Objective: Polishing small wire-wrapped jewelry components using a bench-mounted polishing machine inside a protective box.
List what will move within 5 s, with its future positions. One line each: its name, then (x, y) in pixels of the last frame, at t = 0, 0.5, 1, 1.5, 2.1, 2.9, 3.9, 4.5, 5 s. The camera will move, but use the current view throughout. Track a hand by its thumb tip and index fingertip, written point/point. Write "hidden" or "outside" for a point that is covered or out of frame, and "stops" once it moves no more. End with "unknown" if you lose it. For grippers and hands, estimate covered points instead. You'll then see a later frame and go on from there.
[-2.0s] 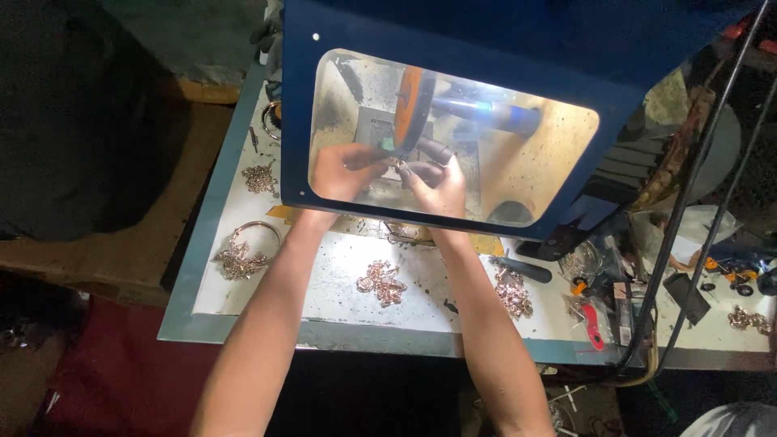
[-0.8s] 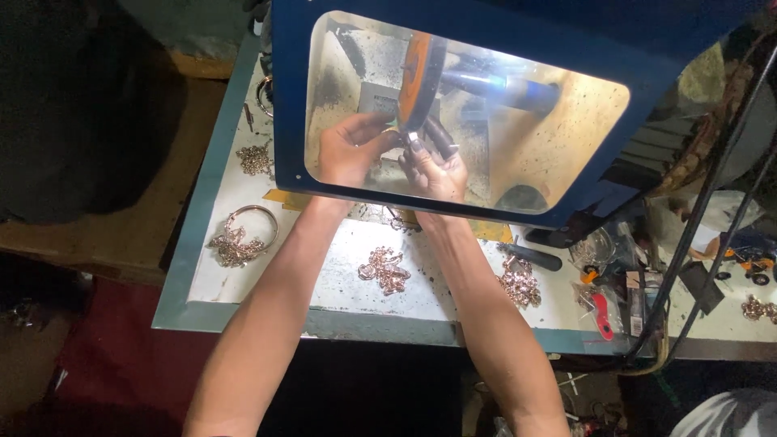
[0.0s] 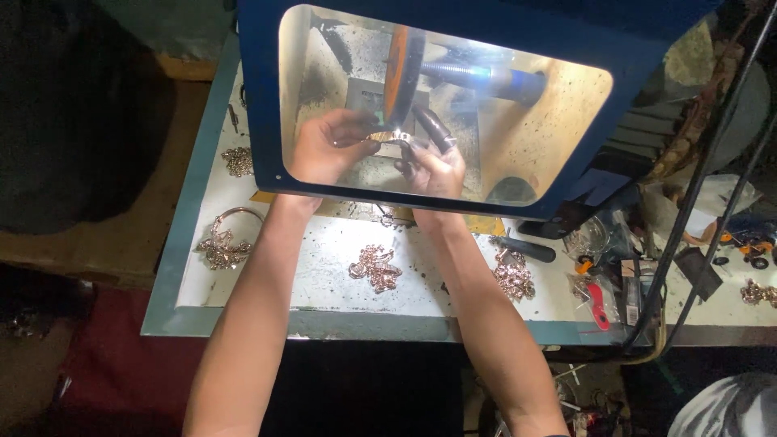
left hand: (380, 143)/(375, 111) (377, 137)/(377, 110) (373, 134)/(371, 111) (380, 127)/(374, 112) (376, 120)/(365, 112) (388, 128)/(371, 124) (373, 132)/(375, 120) (375, 127)/(381, 114) (376, 141)/(391, 126)
right hand: (409, 138)/(426, 111) (394, 154)/(389, 142) (398, 163)/(391, 147) (405, 151)/(402, 141) (398, 138)/(396, 134) (402, 149)/(396, 140) (394, 165)/(387, 144) (386, 161)/(380, 142) (401, 157)/(398, 139)

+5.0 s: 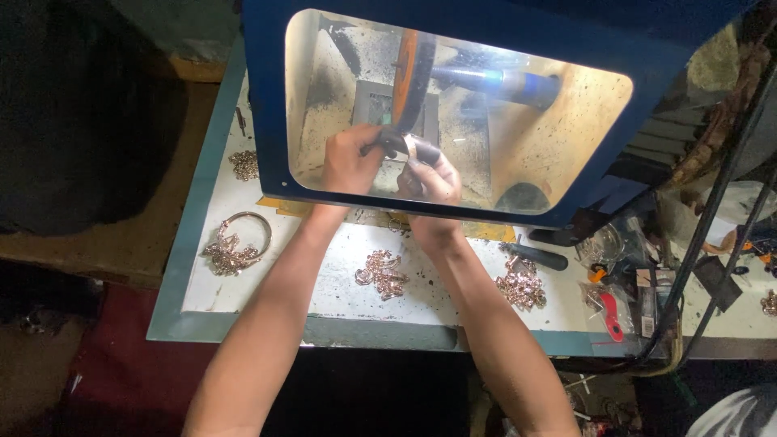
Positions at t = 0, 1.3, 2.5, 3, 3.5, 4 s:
rose-gold chain bracelet with flat plate: (409, 146) (393, 151) (411, 135) (403, 132) (391, 126) (391, 139)
left hand: (384, 144)/(399, 128) (375, 128)/(374, 110) (393, 121)/(388, 116) (382, 120)/(379, 114) (372, 123)/(372, 114) (367, 124)/(369, 116)
right hand: (410, 161)/(407, 143) (394, 159)/(391, 151) (419, 144)/(426, 146) (412, 142)/(420, 143) (409, 144)/(409, 136) (403, 157)/(401, 143)

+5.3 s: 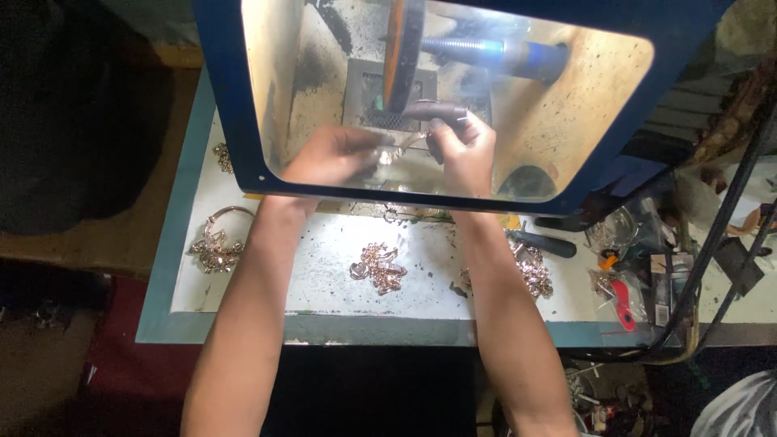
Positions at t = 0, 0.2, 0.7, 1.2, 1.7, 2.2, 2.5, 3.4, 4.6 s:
rose-gold chain bracelet with flat plate: (403, 146) (415, 150) (391, 135) (390, 146) (390, 134) (403, 120) (401, 119) (380, 111) (386, 119)
left hand: (382, 153)/(389, 137) (397, 174)/(412, 156) (391, 140)/(394, 114) (370, 117)/(375, 101) (378, 127)/(381, 114) (377, 112)/(378, 101) (373, 110)/(374, 101) (361, 105)/(364, 95) (365, 105)/(368, 97)
right hand: (425, 117)/(415, 109) (422, 115)/(417, 103) (400, 130)/(414, 106) (393, 141)/(413, 102) (386, 144)/(393, 123) (405, 122)/(404, 122) (406, 124)/(405, 123) (394, 121)/(391, 120) (394, 124)/(394, 126)

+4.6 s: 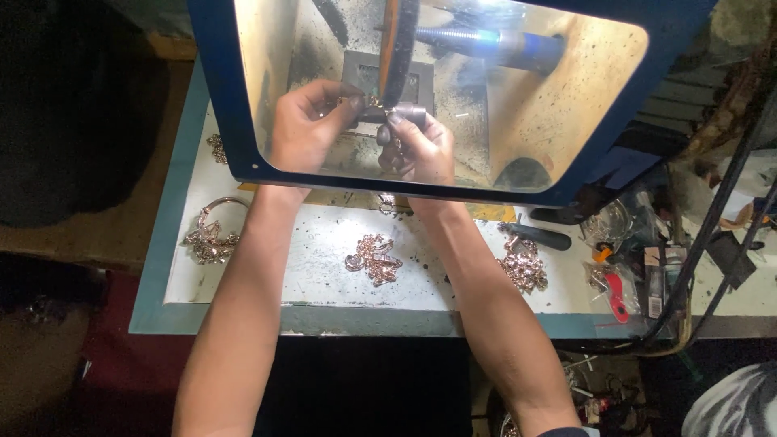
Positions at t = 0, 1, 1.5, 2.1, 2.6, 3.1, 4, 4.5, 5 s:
rose-gold chain bracelet with flat plate: (382, 109) (386, 119) (395, 115) (389, 164) (381, 178) (378, 176) (368, 175) stops
left hand: (360, 96)/(364, 87) (370, 100)/(365, 83) (365, 100)/(363, 91) (366, 162)/(367, 142) (366, 188)/(362, 171) (356, 178)/(360, 162) (338, 166)/(344, 158) (340, 167)/(346, 160) (345, 172)/(353, 164)
right hand: (390, 115)/(390, 117) (402, 136)/(392, 125) (398, 119)/(397, 118) (409, 165)/(400, 146) (424, 192)/(413, 160) (426, 193)/(421, 155) (429, 188)/(439, 146) (434, 192)/(436, 144) (436, 192)/(436, 147)

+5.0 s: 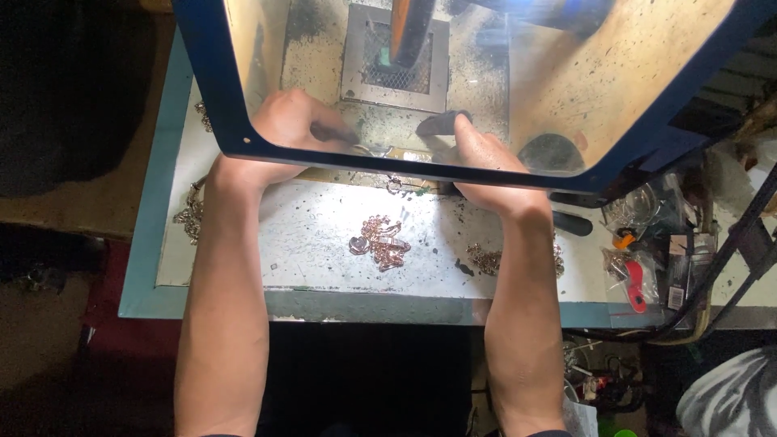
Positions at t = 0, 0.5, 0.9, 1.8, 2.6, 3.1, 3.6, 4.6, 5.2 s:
rose-gold chain bracelet with flat plate: (374, 149) (373, 155) (374, 152) (388, 118) (387, 95) (402, 85) (411, 77) (417, 75) (420, 72)
left hand: (350, 147)/(359, 138) (333, 147)/(345, 136) (347, 154)/(342, 139) (373, 109)/(370, 88) (379, 96)/(378, 68) (393, 81)/(384, 59) (398, 68)/(386, 60) (401, 73)/(387, 65) (405, 68)/(391, 66)
right hand: (449, 171)/(450, 119) (451, 172)/(451, 114) (452, 172)/(453, 113) (420, 138)/(399, 118) (377, 115)/(422, 58) (403, 80)/(467, 40) (406, 68)/(459, 42) (414, 68)/(468, 37) (421, 69)/(469, 46)

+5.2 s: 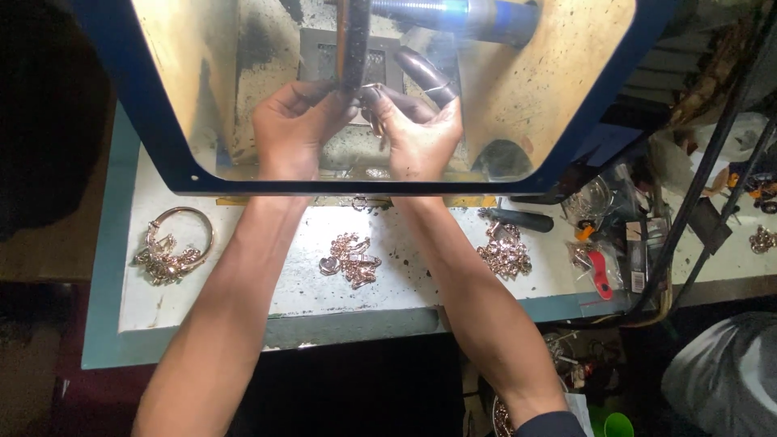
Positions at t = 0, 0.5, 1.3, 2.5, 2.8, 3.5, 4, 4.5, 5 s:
rose-gold chain bracelet with flat plate: (367, 92) (345, 106) (341, 107) (342, 99) (342, 90) (344, 95) (356, 96) stops
left hand: (350, 90)/(338, 88) (317, 91)/(304, 79) (329, 104)/(324, 90) (331, 96)/(312, 74) (329, 90)/(308, 71) (327, 90)/(303, 74) (334, 92)/(306, 78) (329, 93)/(300, 84) (335, 90)/(307, 88)
right hand: (366, 90)/(410, 63) (341, 98)/(386, 60) (349, 109)/(385, 75) (335, 103)/(389, 42) (345, 97)/(384, 57) (344, 106)/(385, 59) (369, 105)/(403, 63) (361, 101)/(391, 61) (364, 99)/(397, 62)

